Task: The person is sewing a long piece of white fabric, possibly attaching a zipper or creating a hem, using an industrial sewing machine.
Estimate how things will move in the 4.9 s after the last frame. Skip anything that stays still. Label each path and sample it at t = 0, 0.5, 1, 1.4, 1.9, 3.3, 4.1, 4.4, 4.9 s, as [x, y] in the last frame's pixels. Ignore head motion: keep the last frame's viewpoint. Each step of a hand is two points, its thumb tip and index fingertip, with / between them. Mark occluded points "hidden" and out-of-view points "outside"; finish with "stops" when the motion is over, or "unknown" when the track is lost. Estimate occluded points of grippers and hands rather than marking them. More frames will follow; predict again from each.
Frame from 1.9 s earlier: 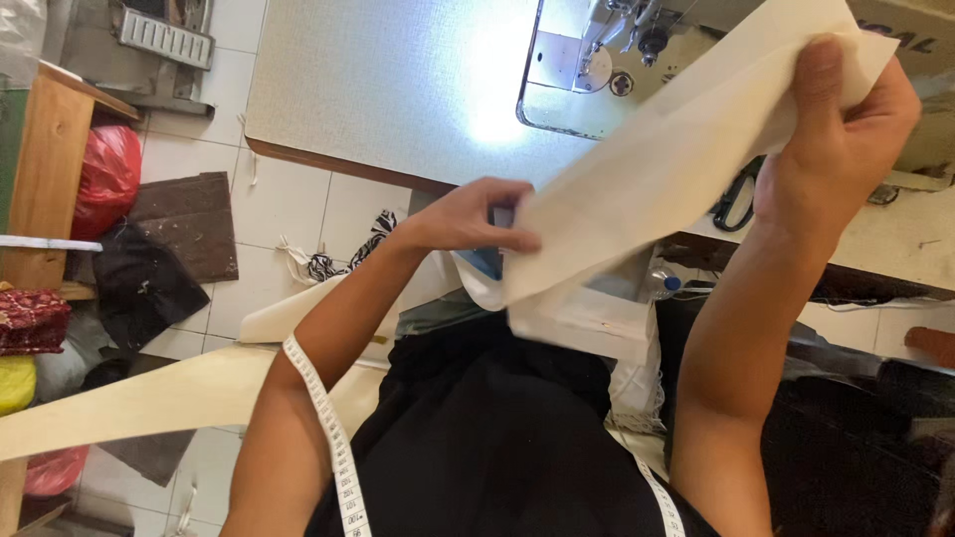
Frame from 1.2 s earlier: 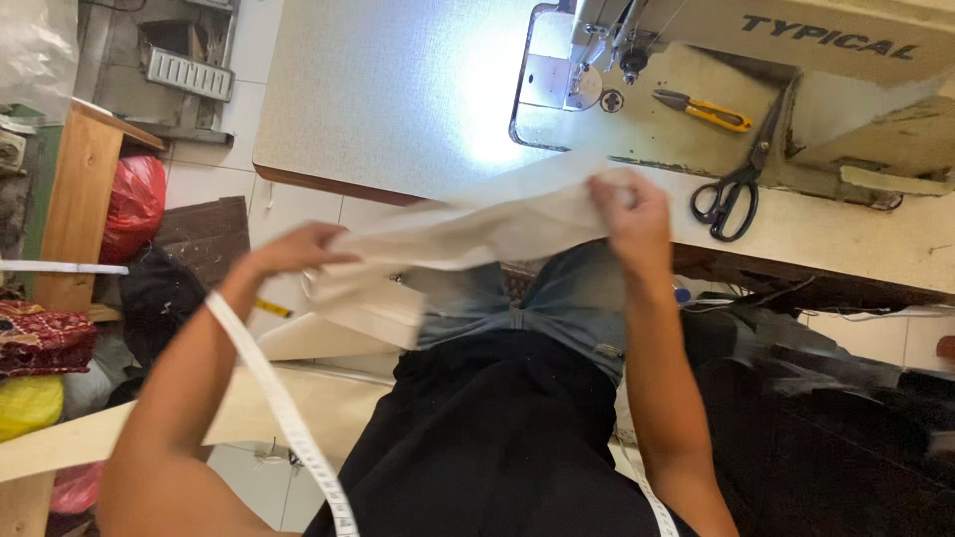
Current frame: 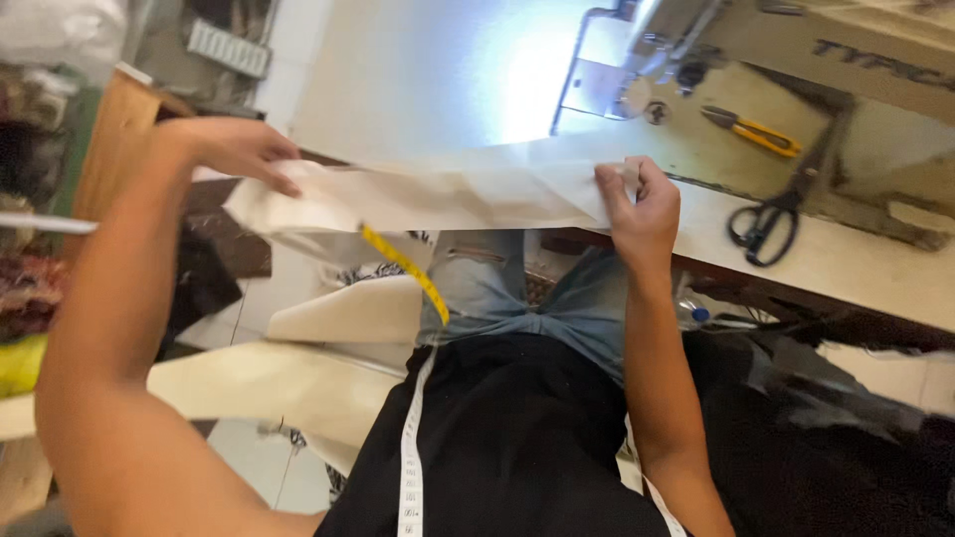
long white fabric strip: [410, 198] [455, 110] [441, 106] [441, 108] [439, 107] [440, 111] [441, 110] [442, 103] [446, 88]
left hand: [296, 195]/[289, 186] [415, 40]/[417, 6] [611, 129]/[573, 127] [613, 121]/[563, 113] [613, 117]/[578, 116] [594, 118]/[583, 117] [602, 119]/[579, 110] [601, 107]/[578, 100] [607, 85]/[582, 85]
right hand: [602, 164]/[616, 196] [608, 133]/[622, 144] [610, 148]/[607, 154] [608, 159]/[613, 156] [617, 159]/[637, 164] [608, 183]/[614, 177] [615, 178]/[617, 172] [606, 176]/[611, 154] [612, 154]/[615, 140]

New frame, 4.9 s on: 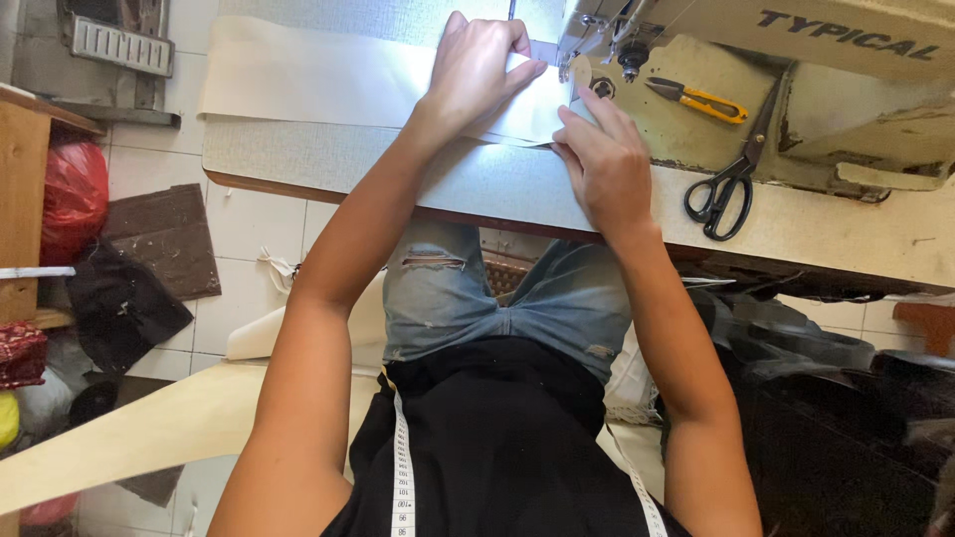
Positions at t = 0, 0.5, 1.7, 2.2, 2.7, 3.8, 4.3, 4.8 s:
long white fabric strip: [366, 81] [368, 76] [369, 73] [362, 73] [366, 75] [366, 74] [362, 71] [363, 48]
left hand: [545, 60]/[518, 62] [548, 60]/[518, 61] [547, 55]/[518, 56] [557, 79]/[538, 41] [536, 121]/[543, 122] [540, 135]/[542, 124] [539, 132]/[544, 123] [547, 107]/[546, 103]
right hand: [557, 139]/[559, 124] [556, 136]/[558, 131] [558, 131]/[558, 117] [557, 133]/[561, 127] [562, 138]/[566, 120] [839, 167]/[833, 161] [843, 174]/[856, 159] [847, 172]/[858, 157]

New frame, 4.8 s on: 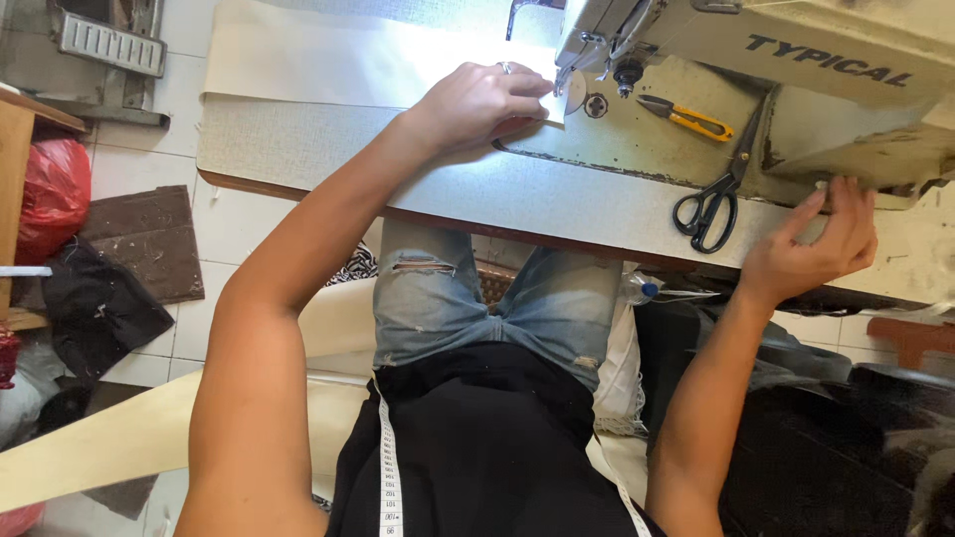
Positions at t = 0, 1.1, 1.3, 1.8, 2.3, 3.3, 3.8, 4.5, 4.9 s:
long white fabric strip: [366, 63] [370, 55] [368, 54] [368, 57] [374, 53] [370, 32] [370, 35] [362, 34] [353, 26]
left hand: [543, 125]/[541, 121] [538, 119]/[542, 110] [523, 107]/[540, 114] [515, 115]/[541, 120] [536, 142]/[535, 128] [546, 109]/[543, 95] [548, 116]/[541, 108] [538, 94]/[544, 81] [479, 85]/[489, 40]
right hand: [824, 194]/[834, 181] [828, 200]/[834, 182] [830, 200]/[836, 182] [617, 173]/[618, 148] [564, 154]/[554, 126] [843, 189]/[865, 183] [834, 199]/[830, 193] [837, 208]/[853, 193] outside

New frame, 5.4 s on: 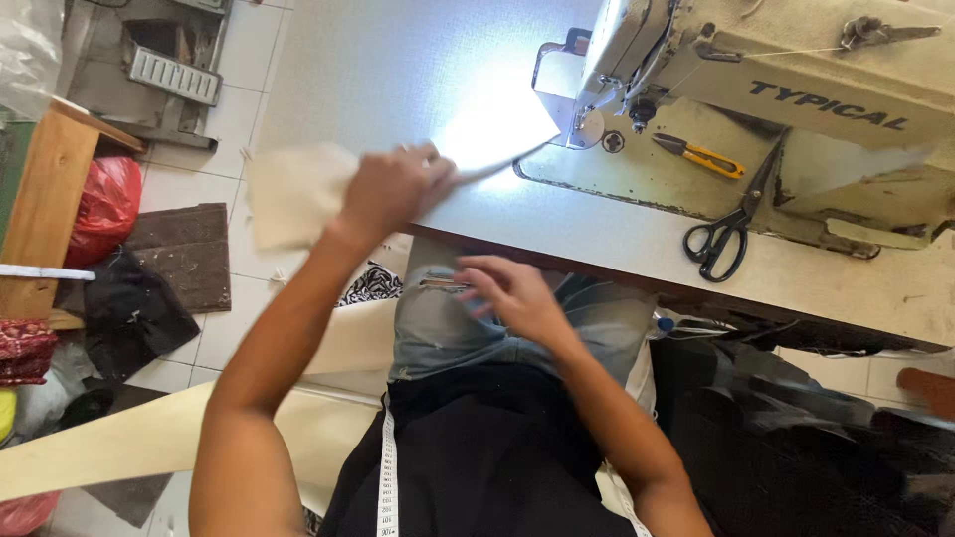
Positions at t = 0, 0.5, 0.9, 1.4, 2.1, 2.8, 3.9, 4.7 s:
long white fabric strip: [395, 182] [512, 223] [558, 191] [584, 169] [590, 181] [578, 172] [570, 178] [578, 160]
left hand: [454, 177]/[441, 177] [496, 303]/[486, 247] [432, 231]/[421, 195] [372, 70]/[392, 3] [555, 229]/[555, 185] [547, 177]/[567, 179] [535, 193]/[564, 186] [551, 171]/[577, 169]
right hand: [469, 273]/[456, 261] [496, 253]/[491, 264] [596, 227]/[610, 210] [682, 214]/[705, 183] [637, 178]/[662, 141] [572, 187]/[587, 144] [561, 192]/[572, 145] [579, 170]/[600, 123]

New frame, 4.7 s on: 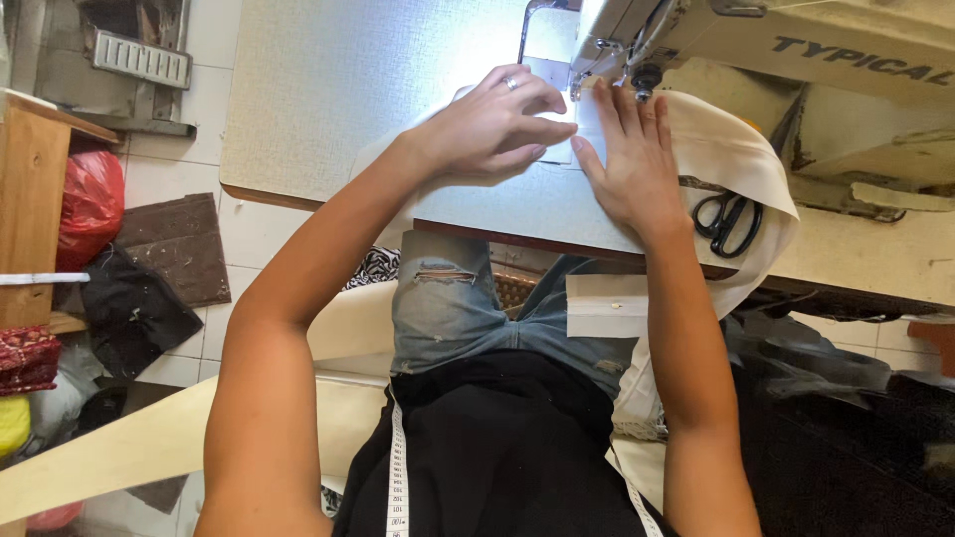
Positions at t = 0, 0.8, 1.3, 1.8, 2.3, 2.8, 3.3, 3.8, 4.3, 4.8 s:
long white fabric strip: [575, 128] [585, 119] [591, 129] [595, 128] [598, 130] [586, 119] [591, 114] [593, 101] [592, 81] [592, 76]
left hand: [544, 145]/[573, 139] [548, 137]/[575, 135] [543, 140]/[571, 133] [548, 137]/[573, 129] [550, 137]/[574, 131] [532, 143]/[572, 144] [534, 177]/[561, 155] [532, 149]/[563, 127] [534, 125]/[563, 102] [529, 117]/[562, 85]
right hand: [576, 139]/[598, 83] [580, 135]/[608, 82] [742, 179]/[773, 137] [854, 203]/[873, 182] [780, 224]/[791, 200] [561, 183]/[572, 137] [568, 195]/[569, 150] [572, 167]/[574, 123] [579, 142]/[580, 101] [580, 125]/[578, 97]

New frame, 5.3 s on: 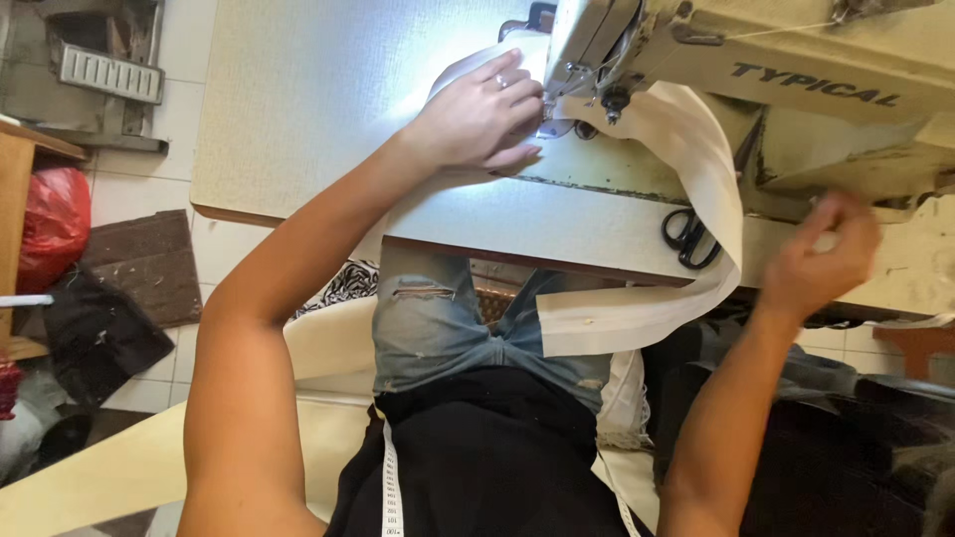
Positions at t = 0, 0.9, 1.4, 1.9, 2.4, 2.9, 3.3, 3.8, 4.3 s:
long white fabric strip: [575, 109] [575, 126] [565, 138] [572, 173] [552, 162] [532, 173] [532, 160] [543, 163] [533, 161]
yellow thread snips: [711, 146] [711, 146] [711, 146] [711, 146] [711, 146] [672, 122] [548, 210] [548, 210] [540, 217]
left hand: [546, 155]/[542, 106] [541, 188]/[559, 123] [535, 209]/[548, 158] [524, 216]/[535, 203] [526, 189]/[520, 134] [526, 201]/[512, 142] [525, 211]/[514, 163] stops
right hand: [838, 202]/[827, 196] [947, 184]/[917, 203] unknown

